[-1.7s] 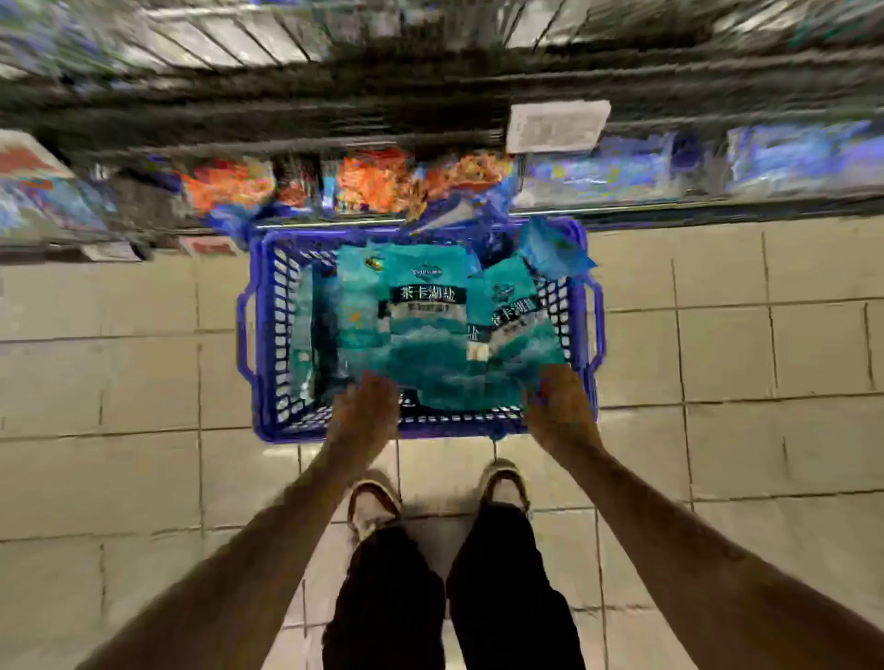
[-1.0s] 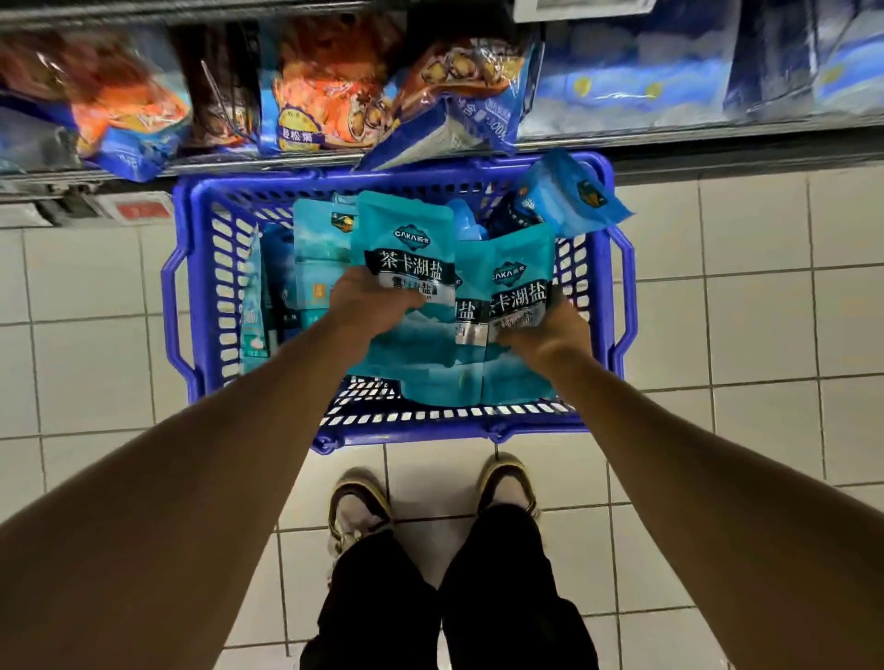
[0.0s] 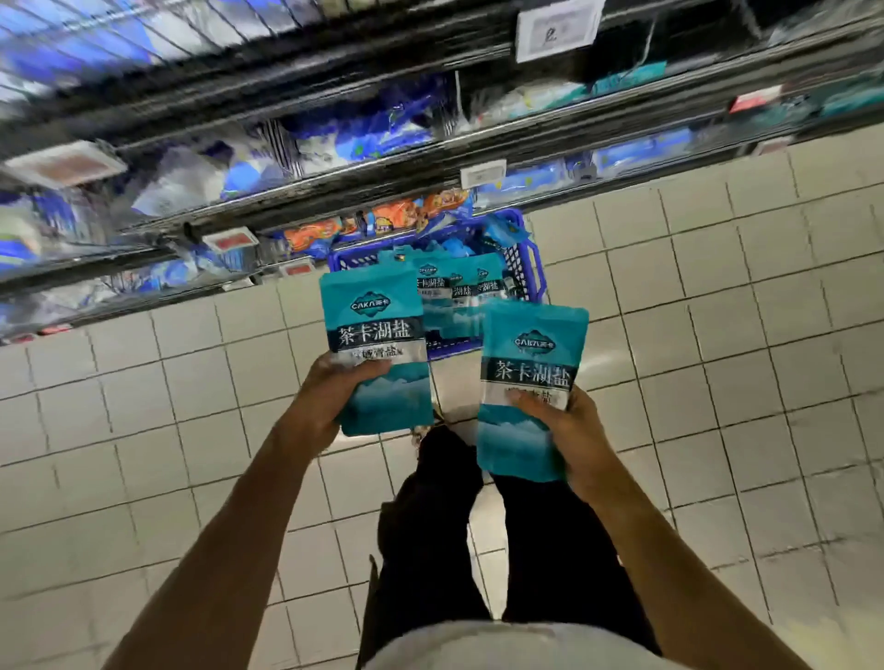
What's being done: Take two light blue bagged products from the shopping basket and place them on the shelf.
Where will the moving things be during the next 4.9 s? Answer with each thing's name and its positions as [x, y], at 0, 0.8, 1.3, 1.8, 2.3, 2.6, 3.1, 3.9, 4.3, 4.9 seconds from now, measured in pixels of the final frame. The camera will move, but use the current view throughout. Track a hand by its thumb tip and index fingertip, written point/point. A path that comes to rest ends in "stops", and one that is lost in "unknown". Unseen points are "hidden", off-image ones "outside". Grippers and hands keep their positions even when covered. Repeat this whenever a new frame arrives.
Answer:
teal salt pouch with black label: [377, 348] outside outside outside outside outside outside hidden hidden hidden
teal salt pouch with black label: [529, 390] outside outside outside outside outside outside hidden hidden hidden
left hand: [391, 370]/[385, 351] outside/[850, 360] outside outside outside outside outside unknown
right hand: [508, 401]/[517, 381] outside outside outside outside outside unknown

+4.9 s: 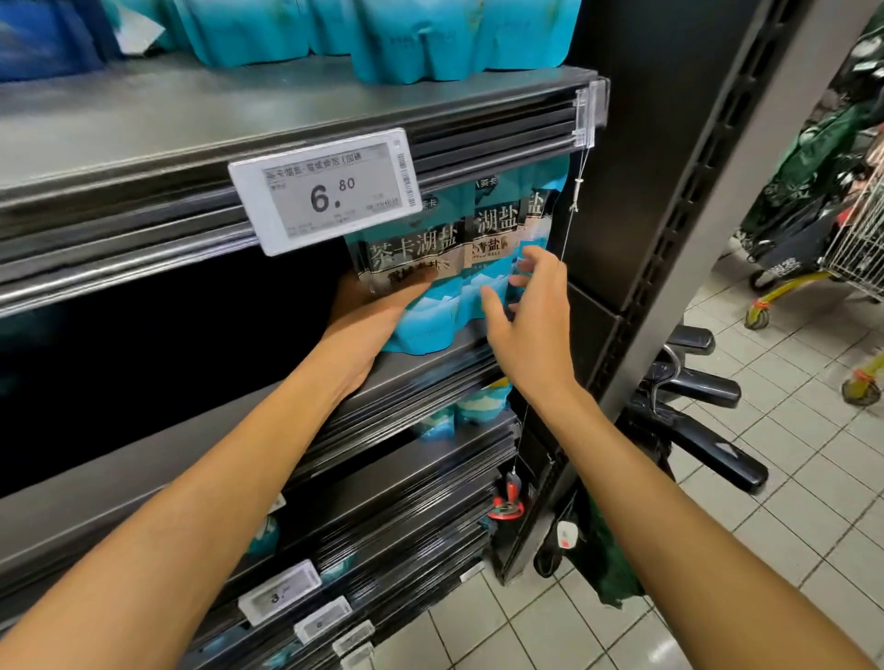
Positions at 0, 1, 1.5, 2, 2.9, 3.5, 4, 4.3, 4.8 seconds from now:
teal salt pouch with black label: [412, 269] [401, 319] hidden hidden hidden hidden hidden hidden hidden
left hand: [444, 270]/[419, 278] outside outside outside unknown
right hand: [486, 289]/[520, 251] [379, 627]/[369, 645] outside outside outside unknown

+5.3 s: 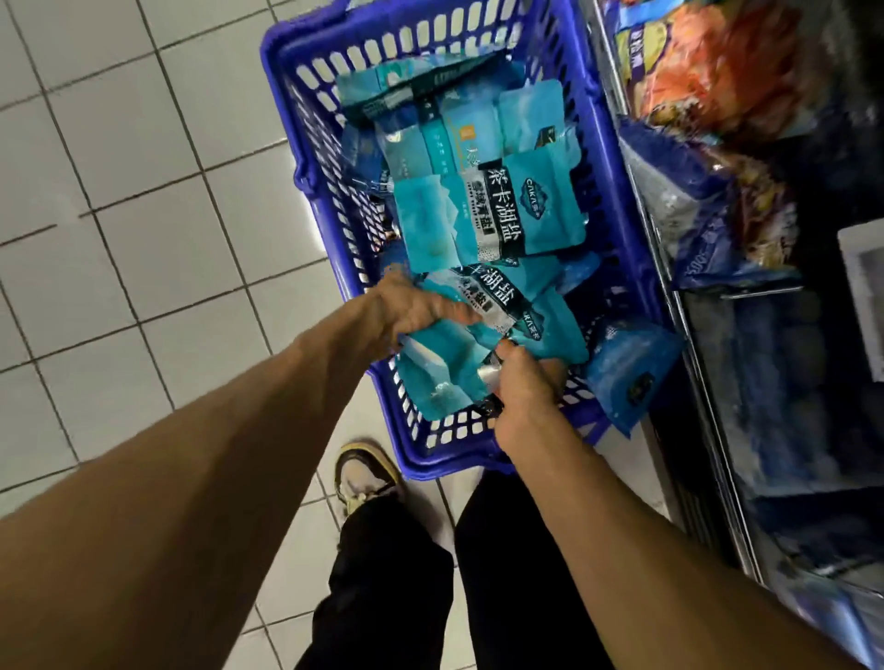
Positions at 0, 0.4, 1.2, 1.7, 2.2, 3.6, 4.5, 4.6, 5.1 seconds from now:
teal salt pouch with black label: [483, 294] outside hidden hidden hidden hidden hidden hidden hidden
teal salt pouch with black label: [504, 354] [574, 631] hidden hidden hidden hidden hidden hidden hidden
left hand: [472, 316]/[462, 304] [366, 613]/[379, 517] unknown
right hand: [493, 350]/[515, 345] [590, 521]/[523, 477] unknown

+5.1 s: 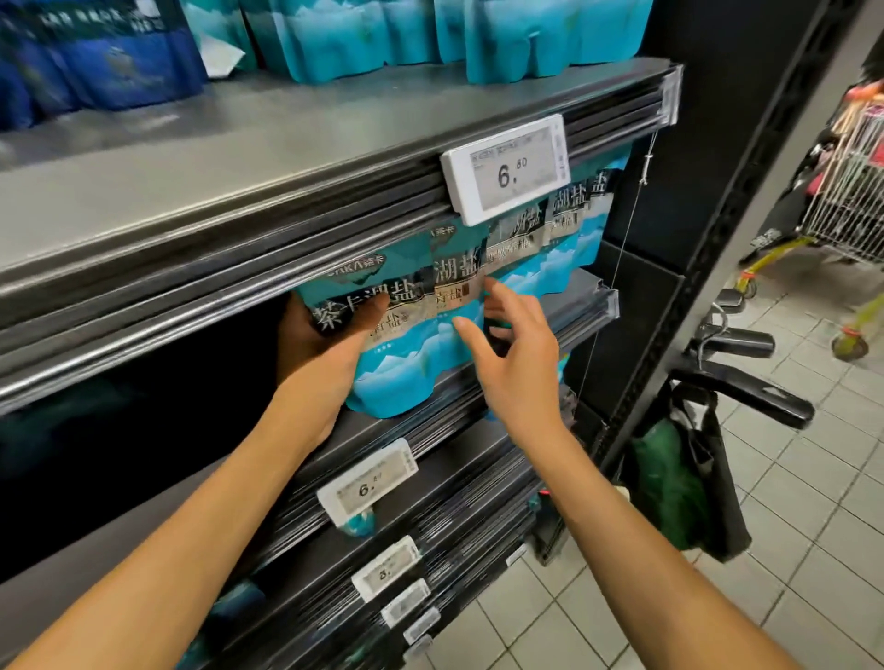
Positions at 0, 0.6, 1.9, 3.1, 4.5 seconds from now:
teal salt pouch with black label: [376, 329] [396, 312] [397, 310] hidden hidden
left hand: [398, 305]/[359, 274] [426, 362]/[392, 354] [272, 622]/[289, 612] outside unknown
right hand: [459, 321]/[481, 287] [479, 317]/[501, 286] [415, 552]/[404, 569] outside outside

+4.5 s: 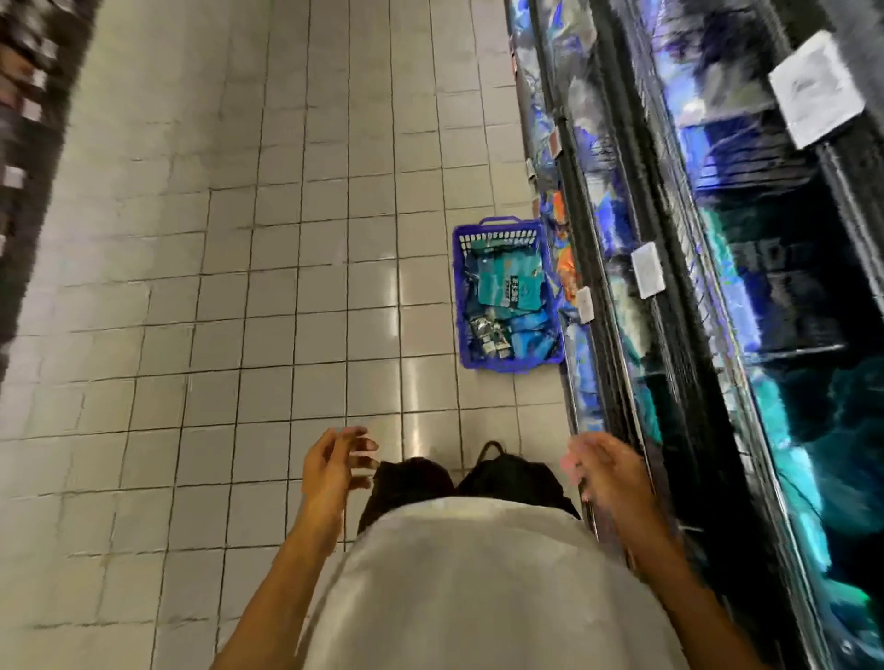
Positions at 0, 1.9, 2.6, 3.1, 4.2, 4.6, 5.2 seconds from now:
teal salt pouch with black label: [510, 290] [508, 298] [504, 284] [557, 258] outside outside hidden
pale blue salt pouch: [508, 265] [499, 272] [455, 229] [440, 140] [577, 666] outside hidden
left hand: [349, 432]/[369, 434] [492, 279]/[490, 274] [453, 247]/[453, 244] [427, 168]/[436, 166] outside outside unknown
right hand: [569, 446]/[567, 451] [507, 286]/[499, 291] [497, 259]/[498, 258] [540, 211]/[553, 214] outside outside unknown

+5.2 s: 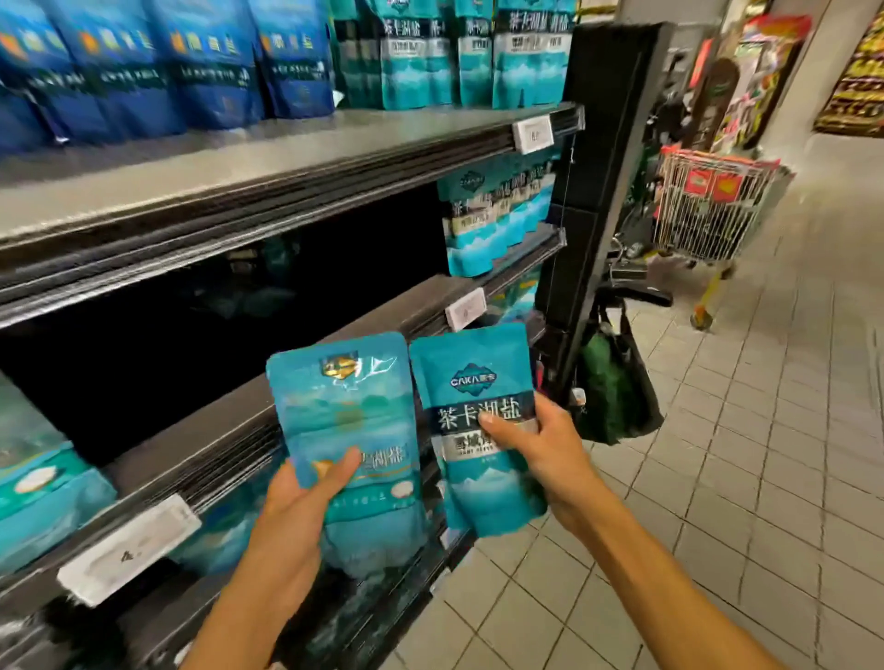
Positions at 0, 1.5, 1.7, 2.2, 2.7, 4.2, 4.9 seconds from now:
teal salt pouch with black label: [482, 428] [432, 258] [432, 258] [432, 258] [432, 258] hidden hidden
pale blue salt pouch: [352, 453] [423, 259] [417, 260] [299, 313] [101, 397] hidden hidden
left hand: [358, 464]/[356, 435] [423, 254]/[436, 257] [417, 255]/[428, 257] [292, 304]/[294, 312] [57, 533]/[60, 517] outside outside
right hand: [478, 419]/[482, 400] [444, 285]/[467, 270] [448, 274]/[472, 262] [311, 337]/[310, 317] [106, 418]/[113, 374] outside outside

